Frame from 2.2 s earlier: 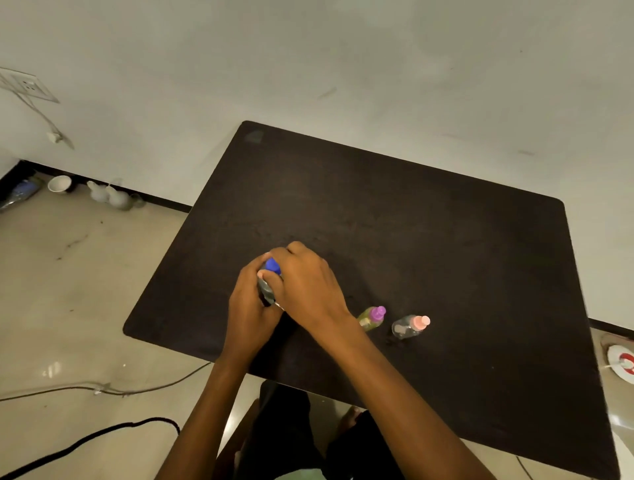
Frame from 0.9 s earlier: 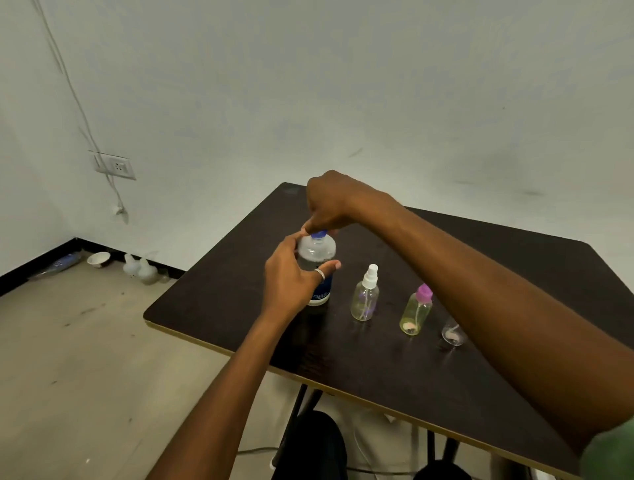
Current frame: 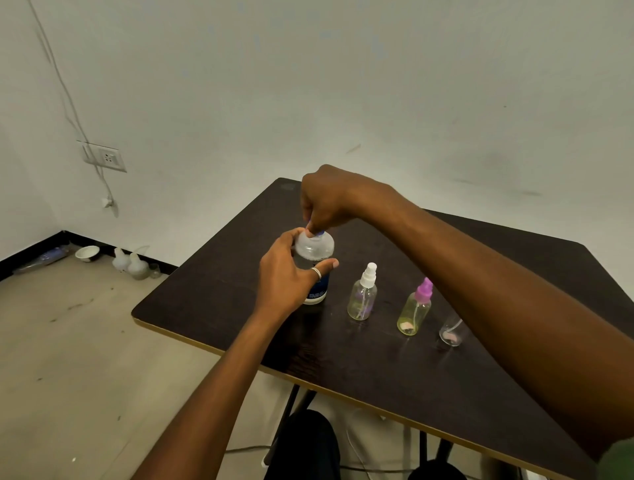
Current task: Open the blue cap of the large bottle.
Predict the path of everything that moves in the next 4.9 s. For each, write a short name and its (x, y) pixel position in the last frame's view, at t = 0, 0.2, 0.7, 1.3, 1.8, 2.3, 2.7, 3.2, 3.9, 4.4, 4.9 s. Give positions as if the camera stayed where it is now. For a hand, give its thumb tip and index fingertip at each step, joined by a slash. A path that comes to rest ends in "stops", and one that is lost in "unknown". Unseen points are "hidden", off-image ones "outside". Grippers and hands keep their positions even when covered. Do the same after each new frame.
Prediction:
blue bottle cap: (316, 231) (314, 226) (317, 230) (315, 224) (317, 231) (316, 227) (314, 225) (318, 229) (315, 220) (317, 232) (331, 203)
left hand: (336, 260)/(306, 231) (337, 261)/(305, 230) (336, 261)/(306, 231) (336, 262)/(305, 231) (336, 260)/(305, 229) (335, 261)/(305, 231) (335, 261)/(305, 229) (336, 261)/(307, 231) (338, 262)/(310, 229) (308, 243)/(307, 228) (310, 244)/(307, 228)
right hand: (310, 230)/(317, 225) (316, 235)/(303, 227) (302, 223)/(322, 220) (312, 234)/(302, 212) (310, 227)/(317, 220) (293, 213)/(323, 222) (314, 233)/(307, 227) (295, 217)/(326, 221) (303, 225)/(301, 206) (307, 223)/(318, 224) (332, 211)/(324, 201)

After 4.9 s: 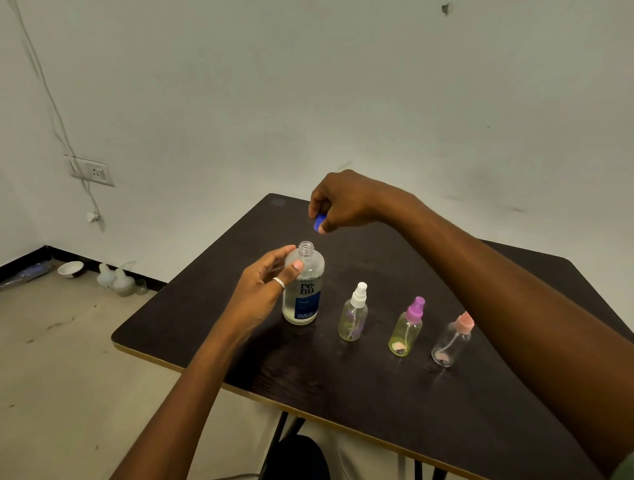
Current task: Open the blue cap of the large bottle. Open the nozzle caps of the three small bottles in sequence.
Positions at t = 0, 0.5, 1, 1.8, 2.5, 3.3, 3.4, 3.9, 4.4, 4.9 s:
blue bottle cap: (320, 222) (318, 252) (322, 257) (329, 266) stops
left hand: (299, 263)/(297, 247) (297, 265)/(296, 246) (298, 266)/(297, 246) (297, 260)/(287, 242) (383, 329)/(340, 295) (373, 322)/(355, 310) (373, 322)/(355, 306) (372, 321)/(351, 303) (373, 321)/(352, 305) (372, 321)/(352, 309)
right hand: (321, 230)/(313, 219) (324, 260)/(319, 255) (323, 271)/(321, 263) (371, 239)/(362, 226) (343, 289)/(370, 286) (351, 304)/(348, 300) (342, 297)/(358, 295) (358, 303)/(349, 296) (347, 290)/(360, 287) (341, 292)/(350, 279)

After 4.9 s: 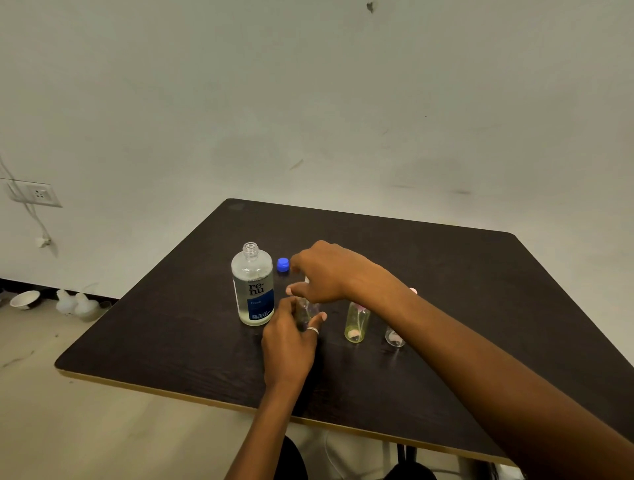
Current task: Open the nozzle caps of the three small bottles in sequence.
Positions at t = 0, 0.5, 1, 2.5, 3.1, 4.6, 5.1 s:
white spray nozzle cap: (307, 281) (304, 292) hidden (317, 257) (315, 276) (318, 281) (322, 279)
left hand: (324, 312)/(305, 304) (324, 313)/(302, 298) (323, 313)/(304, 300) (324, 313)/(303, 296) (324, 313)/(302, 297) (325, 313)/(302, 299) (331, 325)/(291, 298)
right hand: (288, 289)/(298, 275) (301, 298)/(298, 288) (293, 282)/(314, 279) (317, 265)/(318, 256) (315, 287)/(314, 272) (308, 277)/(331, 263) (336, 250)/(353, 248)

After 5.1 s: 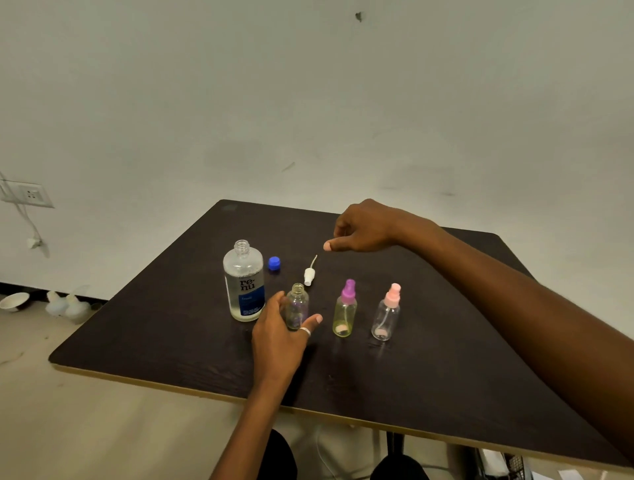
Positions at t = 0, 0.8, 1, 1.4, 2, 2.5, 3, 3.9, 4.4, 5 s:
purple spray nozzle cap: (349, 290) (349, 294) (349, 295) (349, 297) (348, 296) (348, 292) (355, 276) (369, 242) (353, 258) (344, 275)
left hand: (319, 320)/(281, 295) (364, 317)/(350, 301) (362, 316)/(349, 304) (362, 318)/(351, 306) (362, 318)/(351, 305) (363, 318)/(350, 299) (362, 319)/(349, 307) (362, 318)/(345, 300) stops
right hand: (324, 247)/(341, 246) (332, 294)/(360, 295) (333, 293)/(360, 292) (352, 298)/(344, 302) (352, 295)/(346, 298) (347, 296)/(350, 297) (339, 294)/(356, 295) (358, 252)/(354, 250) (356, 263)/(361, 267) (343, 282)/(348, 275)

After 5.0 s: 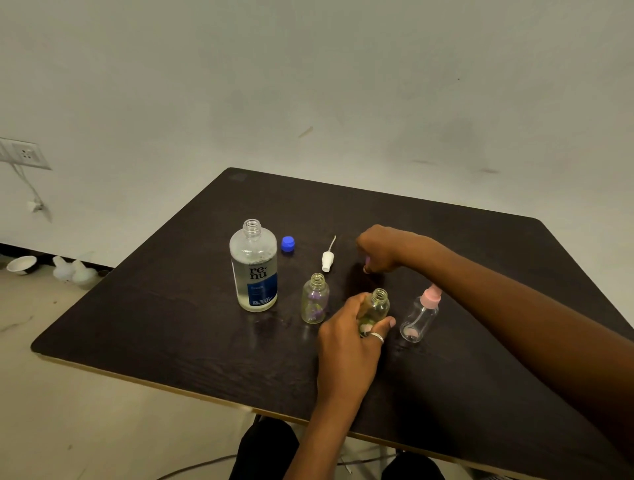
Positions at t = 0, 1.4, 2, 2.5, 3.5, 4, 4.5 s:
pink spray nozzle cap: hidden (435, 302) (449, 296) (445, 297) (449, 304) (448, 301) (449, 297)
left hand: (392, 317)/(373, 293) (401, 330)/(342, 286) (466, 345)/(423, 295) (453, 332)/(437, 307) (450, 332)/(433, 303) (451, 332)/(436, 306) (451, 332)/(437, 310)
right hand: (366, 269)/(372, 261) (409, 288)/(413, 276) (433, 305)/(436, 301) (422, 301)/(447, 307) (441, 315)/(419, 297) (437, 306)/(436, 307) (420, 293)/(456, 307)

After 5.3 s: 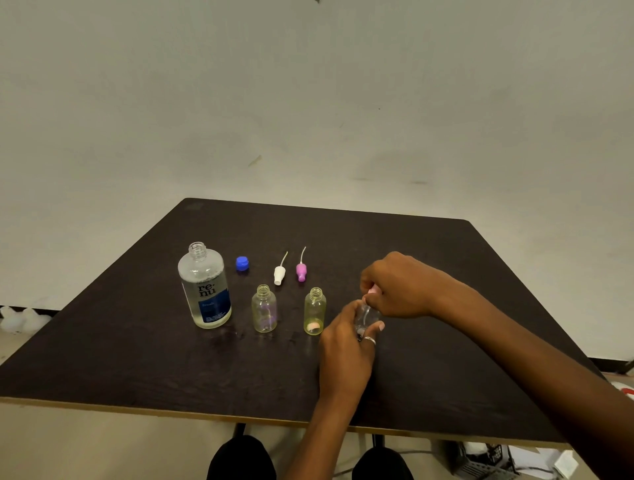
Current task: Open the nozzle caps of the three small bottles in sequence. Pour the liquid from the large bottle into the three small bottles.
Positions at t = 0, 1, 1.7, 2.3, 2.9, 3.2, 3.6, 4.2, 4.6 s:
pink spray nozzle cap: (373, 291) (368, 257) (347, 273) stops
small clear bottle with purple mark: (265, 310) (265, 310) (265, 310) (265, 310) (265, 310) (265, 310) (265, 310) (264, 311) (247, 338)
left hand: (380, 321)/(365, 297) (381, 321)/(364, 298) (379, 320)/(366, 298) (379, 321)/(364, 298) (386, 326)/(360, 296) (392, 336)/(349, 300) (285, 331)/(256, 313) (281, 316)/(259, 297) (268, 339)/(243, 317)
right hand: (365, 295)/(367, 298) (367, 265)/(362, 256) (342, 287)/(344, 270) (342, 289)/(344, 263) (357, 278)/(362, 244) (362, 263)/(370, 235) (316, 263)/(321, 255) (248, 272)/(256, 261) (201, 313)/(223, 264)

